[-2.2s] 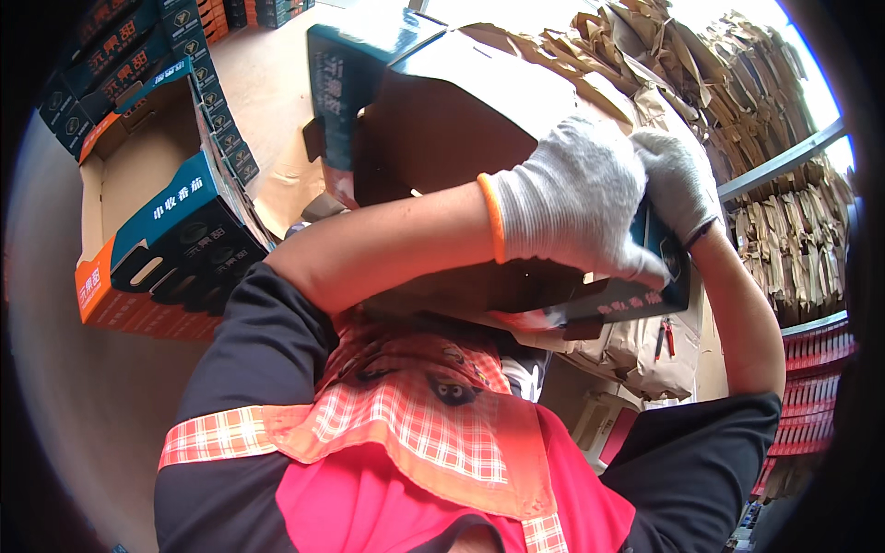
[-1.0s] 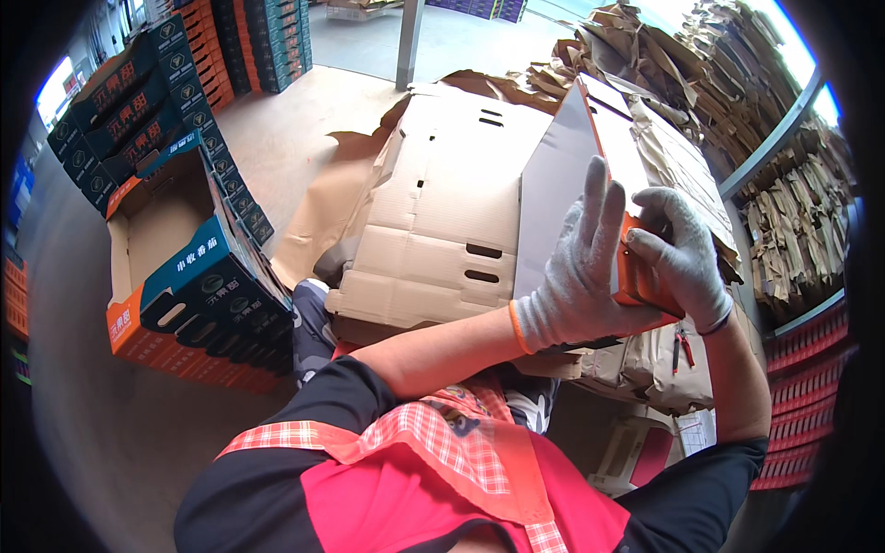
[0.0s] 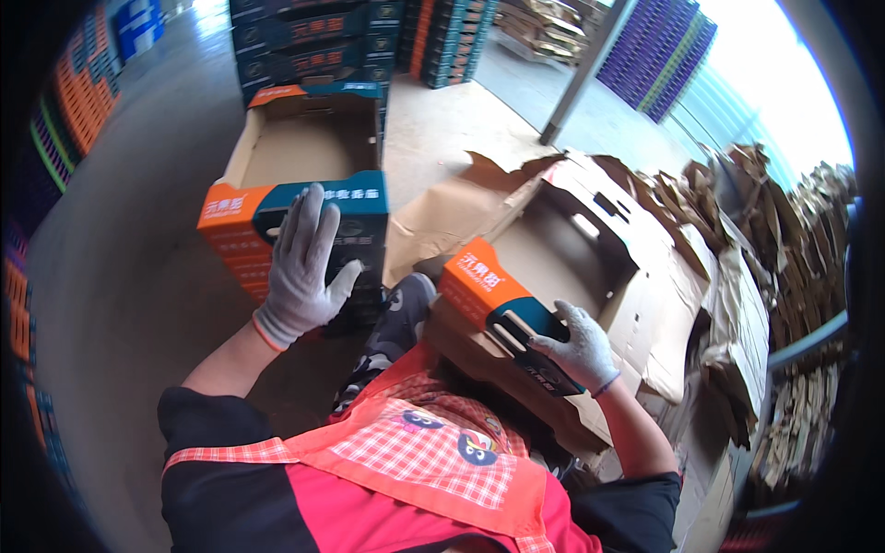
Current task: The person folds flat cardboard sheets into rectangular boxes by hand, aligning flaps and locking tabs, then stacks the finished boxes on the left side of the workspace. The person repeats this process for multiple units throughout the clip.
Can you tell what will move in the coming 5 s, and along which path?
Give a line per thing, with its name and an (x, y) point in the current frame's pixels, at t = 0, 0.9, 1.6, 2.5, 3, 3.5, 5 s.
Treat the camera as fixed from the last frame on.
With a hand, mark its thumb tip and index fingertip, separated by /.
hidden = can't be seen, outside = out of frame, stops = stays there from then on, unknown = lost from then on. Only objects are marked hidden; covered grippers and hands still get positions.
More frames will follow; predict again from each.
teal and orange cardboard box: (542, 274) (276, 138) (305, 127) stops
teal and orange cardboard box: (643, 283) (643, 283) (582, 277) (594, 301) (598, 311) (617, 321) (577, 276)
left hand: (355, 263)/(338, 203) (322, 235)/(310, 223) (531, 233)/(503, 189) (513, 230)/(516, 238) (518, 266)/(539, 245) (557, 301)/(531, 288) (613, 413)/(638, 341)
right hand: (526, 355)/(556, 306) (290, 180)/(293, 133) (641, 322)/(664, 324) (648, 363)/(653, 360) (630, 363)/(642, 339) (650, 382)/(664, 366) (685, 272)/(689, 257)

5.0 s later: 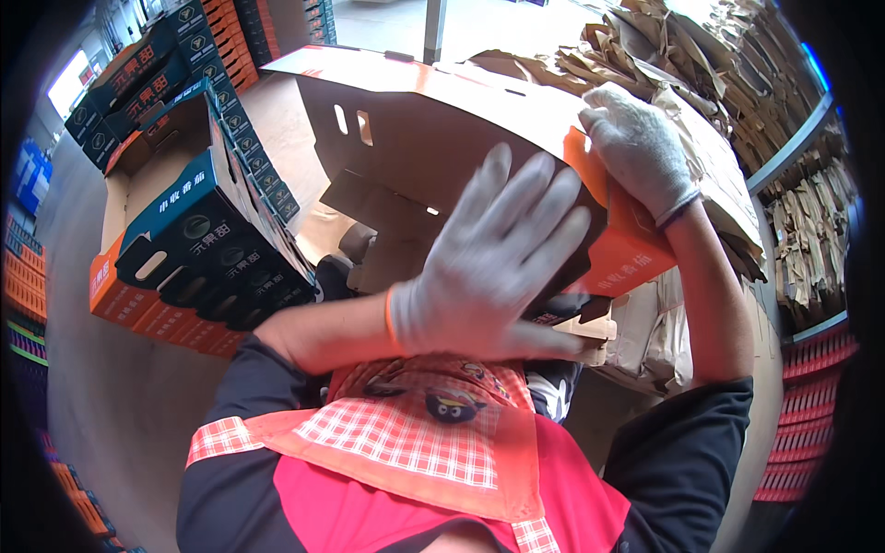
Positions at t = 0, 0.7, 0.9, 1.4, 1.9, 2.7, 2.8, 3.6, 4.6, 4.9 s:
teal and orange cardboard box: (456, 187) (455, 193) (460, 189) (507, 184) (630, 201) (581, 177) (583, 166) (521, 248) (514, 218) (525, 215)
left hand: (565, 319)/(557, 227) (623, 252)/(583, 174) (628, 214)/(608, 87) (423, 365)/(393, 232) (657, 347)/(713, 280) (607, 340)/(608, 242) (598, 330)/(574, 217) (417, 216)/(465, 187) (418, 226)/(427, 191) (430, 220)/(430, 197)
right hand: (582, 124)/(583, 107) (612, 152)/(613, 156) (589, 135)/(584, 124) (624, 194)/(606, 193) (749, 215)/(743, 197) (524, 167)/(521, 129) (566, 74)/(571, 53) (610, 304)/(594, 279) (574, 285)/(598, 232) (600, 244)/(595, 236)

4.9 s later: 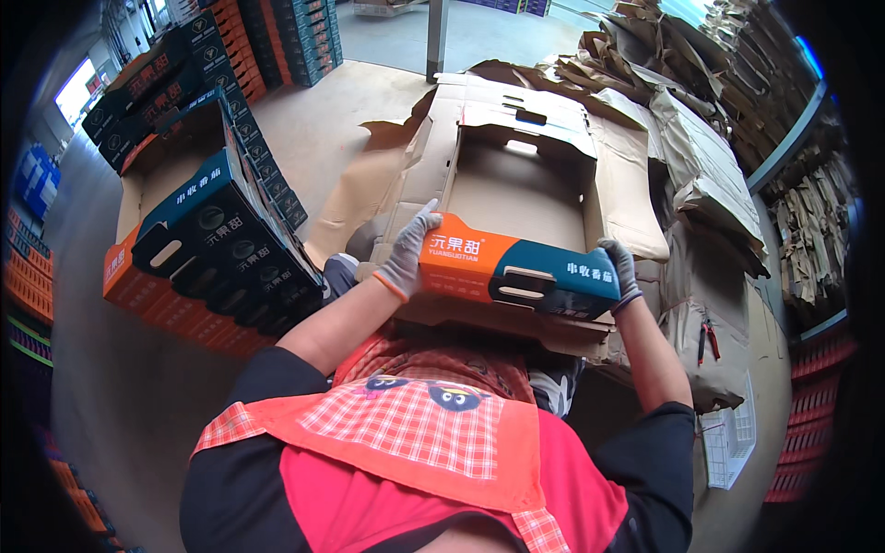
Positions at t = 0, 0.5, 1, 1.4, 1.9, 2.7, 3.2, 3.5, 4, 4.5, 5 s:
teal and orange cardboard box: (523, 214) (469, 195) (465, 189) (455, 198) (495, 181) (584, 164) (571, 158) (524, 158) (419, 167) (141, 186) (154, 165)
left hand: (431, 220)/(432, 200) (514, 311)/(520, 320) (603, 211)/(570, 135) (606, 235)/(561, 155) (441, 290)/(447, 169) (652, 291)/(633, 152) (634, 324)/(621, 197) (515, 275)/(527, 214) (191, 233)/(144, 196) (201, 242)/(179, 219) (394, 296)/(392, 284)
right hand: (598, 242)/(593, 234) (555, 175)/(528, 104) (613, 122)/(624, 115) (579, 134)/(584, 137) (579, 138)/(568, 83) (646, 189)/(651, 169) (573, 189)/(572, 172) (516, 143)/(509, 108) (481, 247)/(474, 181) (151, 179)/(149, 143) (299, 223)/(267, 179)

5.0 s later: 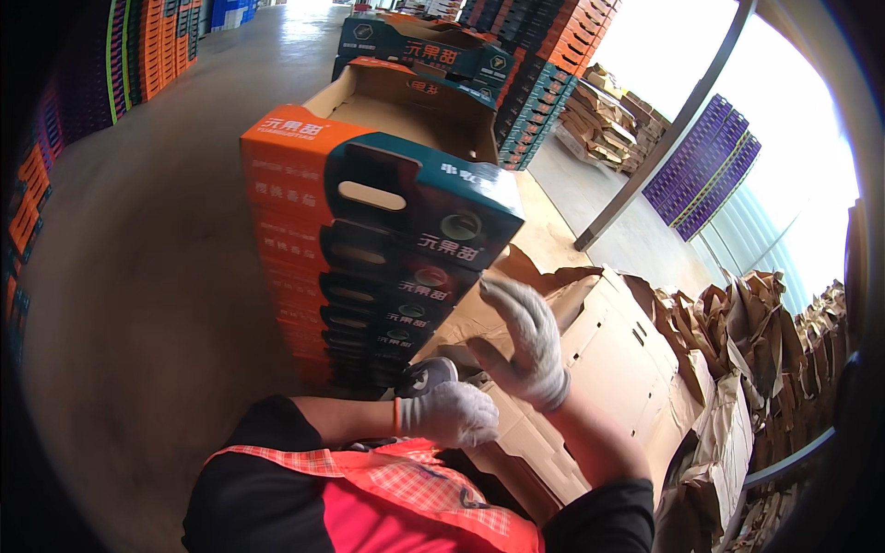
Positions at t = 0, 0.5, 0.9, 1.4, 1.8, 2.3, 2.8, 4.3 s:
teal and orange cardboard box: (602, 380) (587, 387) (577, 412) (585, 422) (598, 435) (593, 429) (626, 425) (589, 405)
left hand: (492, 438)/(494, 427) (562, 344)/(533, 329) (546, 361)/(548, 359) (498, 378)/(527, 377) (546, 433)/(530, 407) (510, 429)/(517, 417) (540, 417)/(548, 408) (677, 467)/(699, 406)
right hand: (484, 340)/(498, 290) (617, 456)/(631, 463) (616, 471)/(616, 464) (621, 503)/(626, 487) (615, 504)/(628, 489) (573, 515)/(588, 489) (673, 477)/(679, 445) (684, 409)/(687, 406)

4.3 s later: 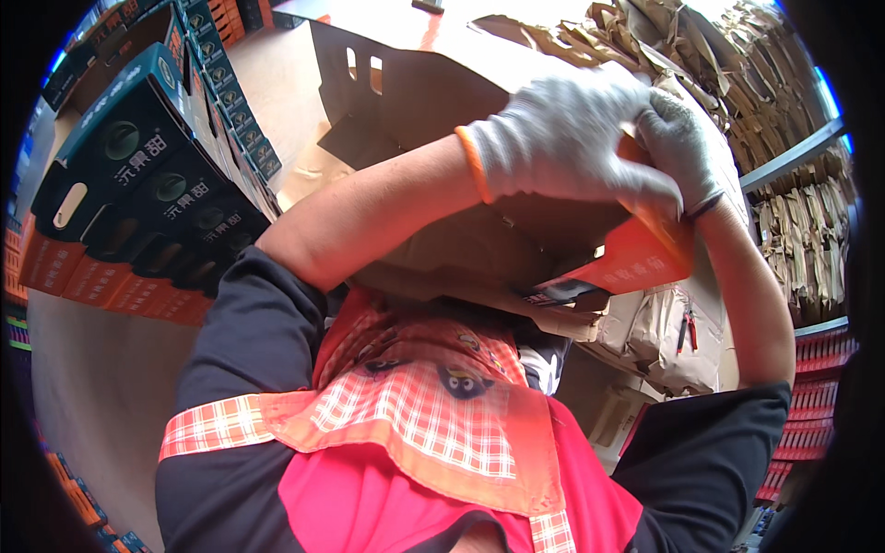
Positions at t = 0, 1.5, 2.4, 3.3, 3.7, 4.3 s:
teal and orange cardboard box: (484, 166) (605, 141) (524, 195) (511, 258) (518, 197) (528, 166)
left hand: (650, 198)/(630, 100) (649, 312)/(636, 183) (422, 183)/(458, 137) (392, 397)/(412, 354) (427, 200)/(422, 164) (524, 296)/(534, 292)
right hand: (612, 114)/(617, 109) (634, 197)/(630, 180) (602, 212)/(596, 201) (573, 415)/(550, 367) (576, 258)/(595, 217) (613, 166)/(592, 86)

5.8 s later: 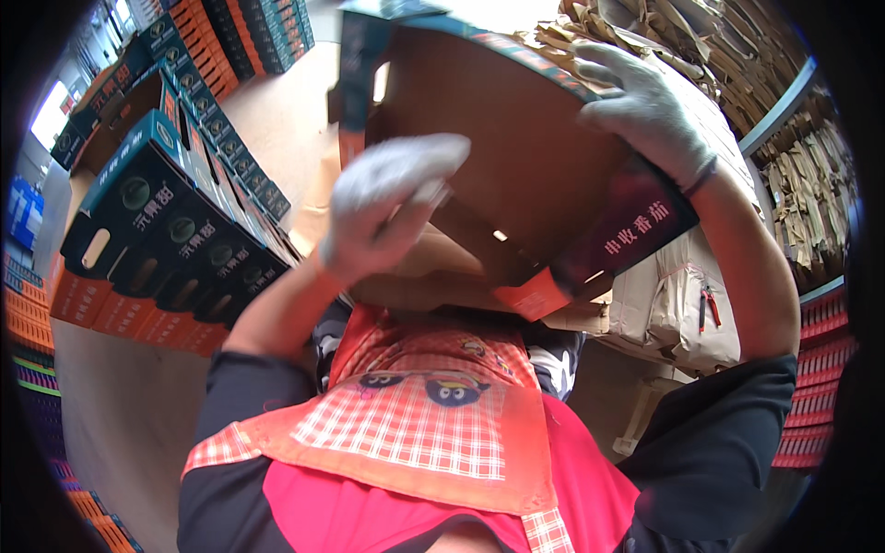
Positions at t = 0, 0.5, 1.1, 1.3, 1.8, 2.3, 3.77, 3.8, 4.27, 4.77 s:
teal and orange cardboard box: (159, 238) (159, 238) (159, 238) (159, 238) (159, 238) (159, 238) (188, 278) (189, 277) (237, 280) (235, 229)
teal and orange cardboard box: (122, 173) (122, 173) (122, 173) (122, 173) (122, 173) (122, 173) (153, 252) (154, 249) (191, 260) (193, 202)
teal and orange cardboard box: (505, 159) (591, 157) (571, 125) (561, 122) (408, 183) (108, 54) (106, 189) (107, 186) (107, 202) (133, 147)
stack of teal and orange boxes: (201, 283) (201, 283) (201, 283) (201, 283) (201, 283) (201, 283) (251, 316) (252, 315) (266, 315) (273, 268)
left hand: (431, 183)/(446, 151) (626, 270)/(658, 202) (646, 286)/(595, 150) (626, 281)/(597, 163) (194, 253)/(136, 210) (126, 208)/(98, 185) (206, 347)/(228, 330) (207, 347)/(228, 330) (198, 347)/(216, 323) (171, 326)/(184, 304)
right hand: (593, 117)/(580, 65) (599, 198)/(605, 163) (603, 162)/(618, 158) (521, 142)/(523, 127) (466, 284)/(459, 216) outside (285, 216)/(270, 233) (282, 217)/(269, 236) (289, 265)/(278, 264) (250, 301)/(258, 289)

